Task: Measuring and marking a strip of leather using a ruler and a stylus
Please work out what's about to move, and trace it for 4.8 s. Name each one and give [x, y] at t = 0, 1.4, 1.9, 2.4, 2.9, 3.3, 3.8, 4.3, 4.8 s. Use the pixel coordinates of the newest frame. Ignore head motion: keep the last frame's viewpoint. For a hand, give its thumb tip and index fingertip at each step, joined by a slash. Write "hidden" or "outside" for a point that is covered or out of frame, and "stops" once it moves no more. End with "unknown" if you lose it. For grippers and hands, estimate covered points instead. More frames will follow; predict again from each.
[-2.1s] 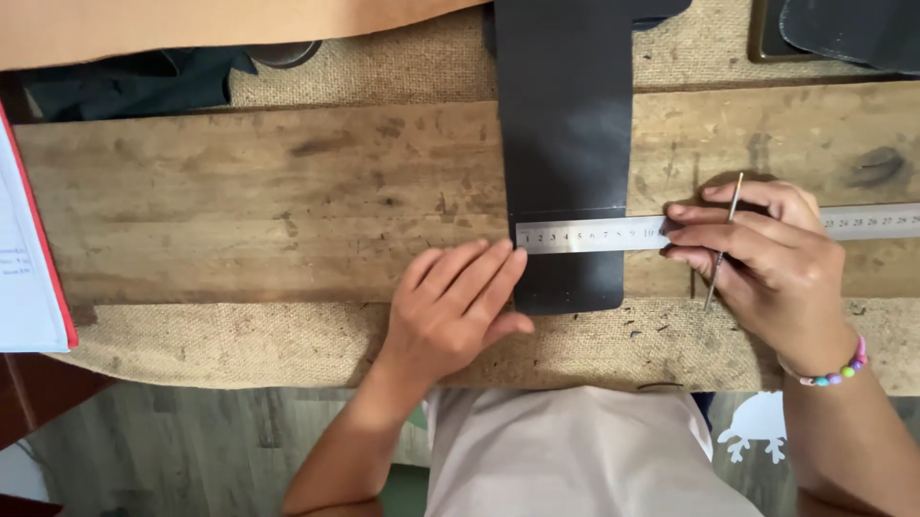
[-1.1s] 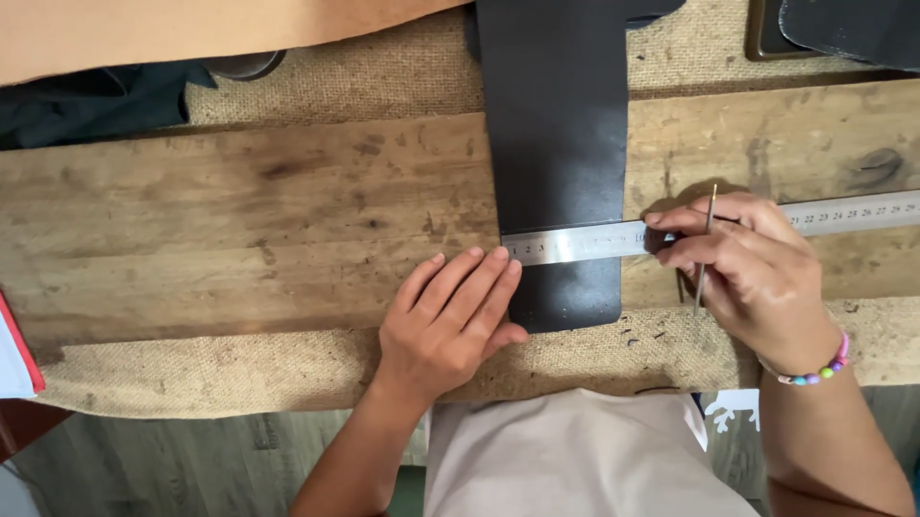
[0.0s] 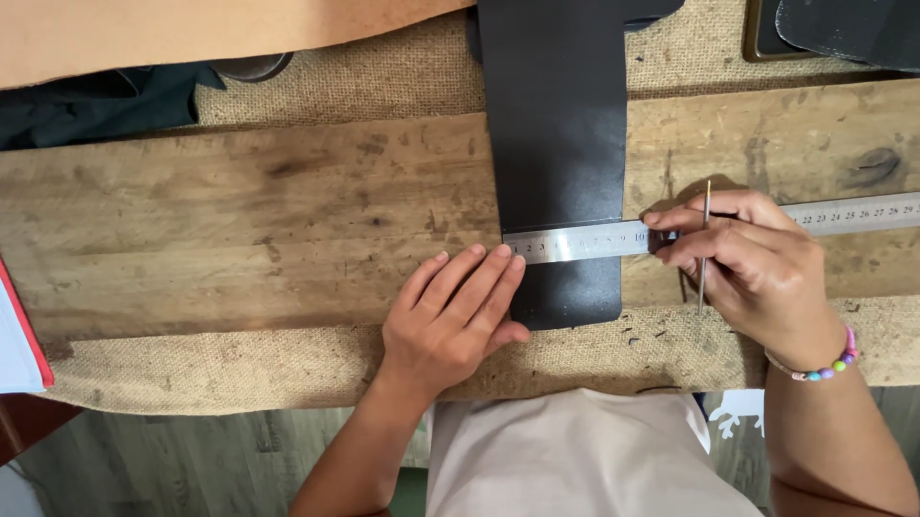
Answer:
thin metal stylus: [704, 247] [734, 217] [654, 219] [643, 225] [634, 231] [679, 230] [736, 229] [727, 243] [724, 245]
left hand: [532, 332]/[521, 264] [526, 318]/[521, 266] [526, 315]/[521, 267] [527, 315]/[522, 266] [530, 315]/[522, 267] [572, 342]/[545, 270] [583, 345]/[553, 266] [578, 342]/[555, 263] [573, 340]/[547, 267]
right hand: [677, 252]/[667, 258] [714, 246]/[690, 217] [623, 214]/[601, 227] [619, 221]/[599, 244] [606, 226]/[588, 233] [546, 259]/[563, 272] [672, 255]/[697, 215] [661, 257]/[685, 235] [667, 252]/[685, 244]

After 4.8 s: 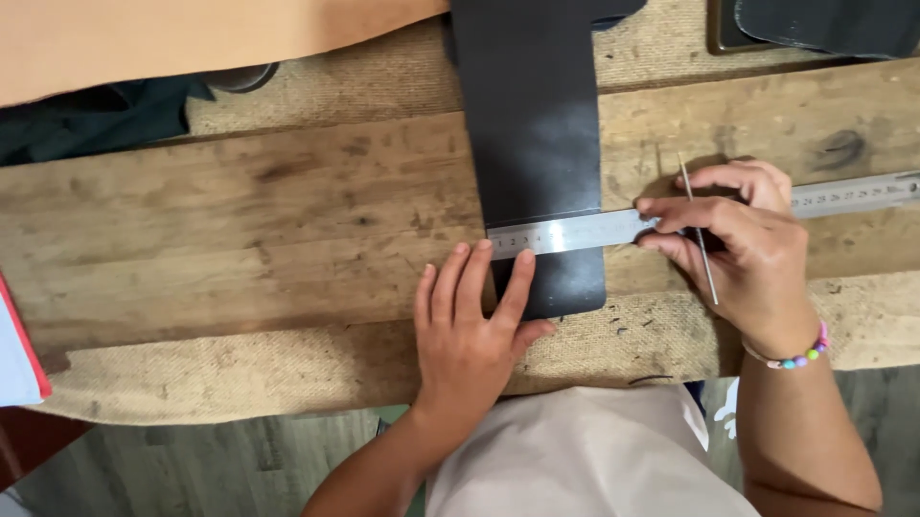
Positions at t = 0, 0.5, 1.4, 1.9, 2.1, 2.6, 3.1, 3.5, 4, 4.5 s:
thin metal stylus: [697, 228] [695, 228] [697, 229] [700, 229] [701, 229] [708, 231] [662, 198] [658, 203] [693, 212] [724, 221]
left hand: [557, 329]/[529, 258] [561, 332]/[526, 257] [562, 340]/[526, 259] [605, 346]/[562, 260] [604, 345]/[561, 259] [600, 337]/[559, 257] [599, 331]/[558, 256] [600, 330]/[559, 257] [598, 326]/[558, 257] [599, 322]/[561, 257]
right hand: [644, 239]/[660, 230] [645, 239]/[659, 230] [649, 235]/[654, 236] [649, 236]/[655, 235] [649, 237]/[657, 235] [658, 233]/[669, 217] [640, 190]/[614, 216] [635, 197]/[612, 221] [577, 251]/[584, 234] [681, 232]/[697, 200]

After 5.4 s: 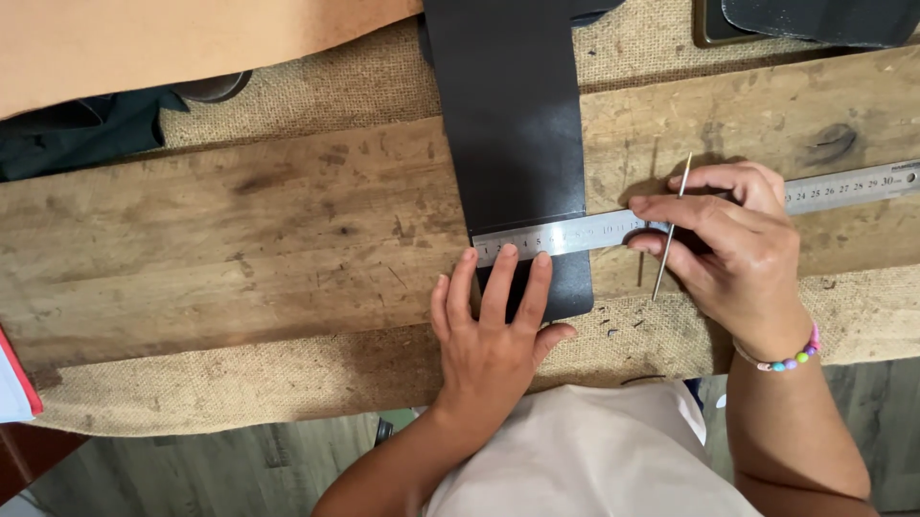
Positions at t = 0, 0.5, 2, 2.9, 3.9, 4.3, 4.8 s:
thin metal stylus: [671, 225] [659, 214] [704, 188] hidden [700, 235] stops
left hand: [579, 333]/[546, 261] [584, 325]/[545, 261] [577, 325]/[544, 259] [580, 324]/[545, 261] [557, 330]/[522, 269] stops
right hand: [632, 241]/[641, 210] [629, 213]/[608, 216] [666, 192]/[642, 199] [567, 239]/[569, 246] [665, 242]/[676, 218] [664, 237]/[675, 213] [667, 232]/[682, 214]

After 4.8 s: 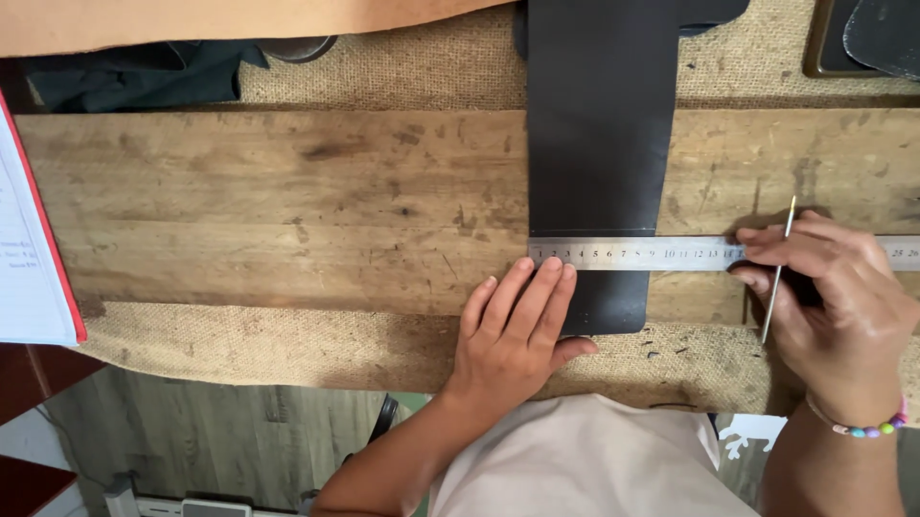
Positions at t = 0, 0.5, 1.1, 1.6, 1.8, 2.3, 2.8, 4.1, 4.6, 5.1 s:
steel ruler: [756, 254] [754, 253] [757, 251] [759, 251] [760, 251] [763, 249] [765, 251] [780, 247] [865, 306] outside
thin metal stylus: [778, 270] [777, 270] [776, 272] [777, 272] [776, 273] [686, 249] [614, 239] [753, 252] [896, 369] [826, 316]
black leather strip: [598, 158] [598, 158] [598, 158] [598, 158] [598, 158] [598, 158] [598, 158] [598, 158] [606, 164] [650, 170]
left hand: [599, 346]/[571, 273] [598, 345]/[571, 270] [602, 347]/[572, 271] [602, 349]/[574, 272] [602, 347]/[574, 272] [600, 342]/[573, 270] [605, 336]/[572, 273] [585, 327]/[576, 278] [542, 334]/[534, 303] [592, 344]/[596, 346]
right hand: [737, 266]/[758, 250] [736, 267]/[757, 251] [735, 265]/[753, 258] [740, 265]/[751, 261] [736, 265]/[750, 259] [675, 240]/[631, 249] [586, 232]/[571, 239] [728, 276]/[705, 240] [879, 327]/[896, 318] outside

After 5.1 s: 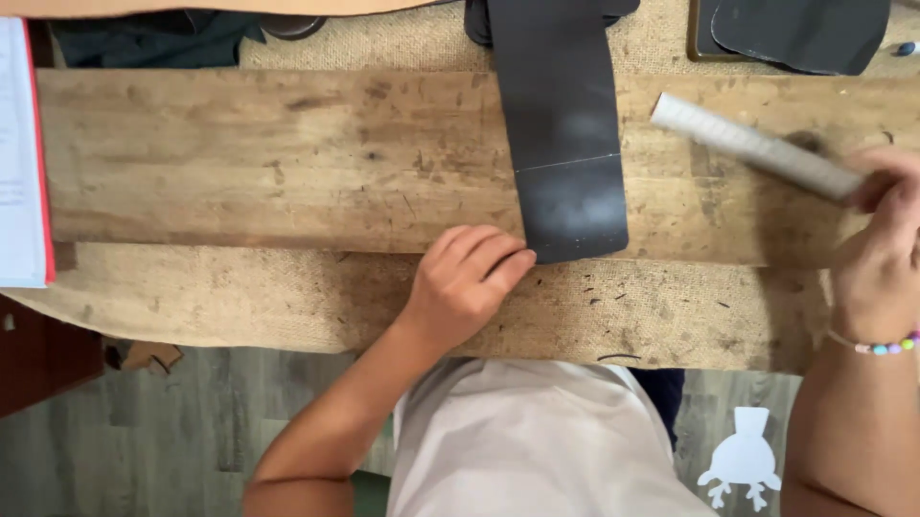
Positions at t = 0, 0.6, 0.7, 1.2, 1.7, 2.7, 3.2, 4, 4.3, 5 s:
steel ruler: [834, 180] [815, 184] stops
thin metal stylus: [713, 232] [611, 147] [625, 134] [606, 153] [592, 177] [588, 187] [590, 194] [591, 194] [657, 167] [607, 227]
black leather strip: [561, 106] [551, 115] [550, 112] [549, 93] [548, 100] [552, 111] [553, 112] [554, 111] [553, 93] [548, 87]
left hand: [524, 257]/[527, 258] [518, 262]/[526, 258] [519, 252]/[525, 253] [513, 249]/[523, 236] [515, 245]/[524, 237] [515, 246]/[526, 238] [512, 245]/[526, 237] [513, 246]/[527, 239] [517, 252]/[528, 235] [513, 241]/[525, 231]
right hand: [915, 192]/[830, 177] [590, 155]/[578, 166] [607, 141]/[594, 148] [581, 153]/[571, 176] [560, 181]/[565, 207] [552, 192]/[560, 213] [553, 195]/[555, 214] [552, 197]/[562, 219] [624, 170]/[623, 172] [585, 213]/[577, 229]

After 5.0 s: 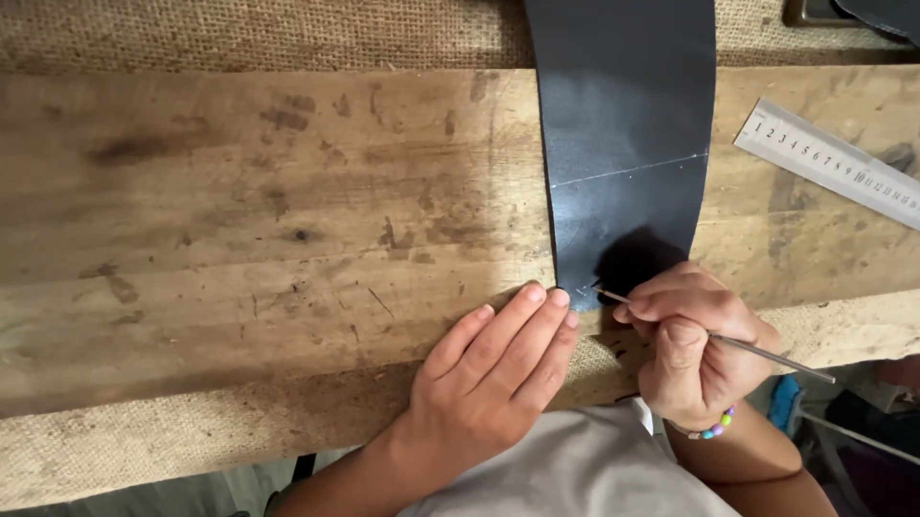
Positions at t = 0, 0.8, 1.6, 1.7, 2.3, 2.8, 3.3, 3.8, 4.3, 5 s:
thin metal stylus: [714, 336] [706, 348] [708, 348] [703, 351] [697, 341] [695, 346] [709, 348] [710, 347] [710, 479] [807, 310]
left hand: [565, 346]/[578, 323] [567, 347]/[578, 320] [570, 342]/[579, 322] [569, 343]/[577, 320] [568, 340]/[578, 321] [569, 346]/[579, 319] [567, 341]/[579, 320] [567, 344]/[579, 320] [600, 427]/[608, 376] [654, 411]/[646, 357]
right hand: [685, 320]/[648, 312] [671, 326]/[635, 322] [669, 325]/[631, 320] [663, 329]/[627, 324] [661, 325]/[617, 322] [655, 325]/[619, 319] [668, 327]/[628, 321] [670, 325]/[628, 318] [654, 466]/[625, 443] [707, 308]/[734, 334]

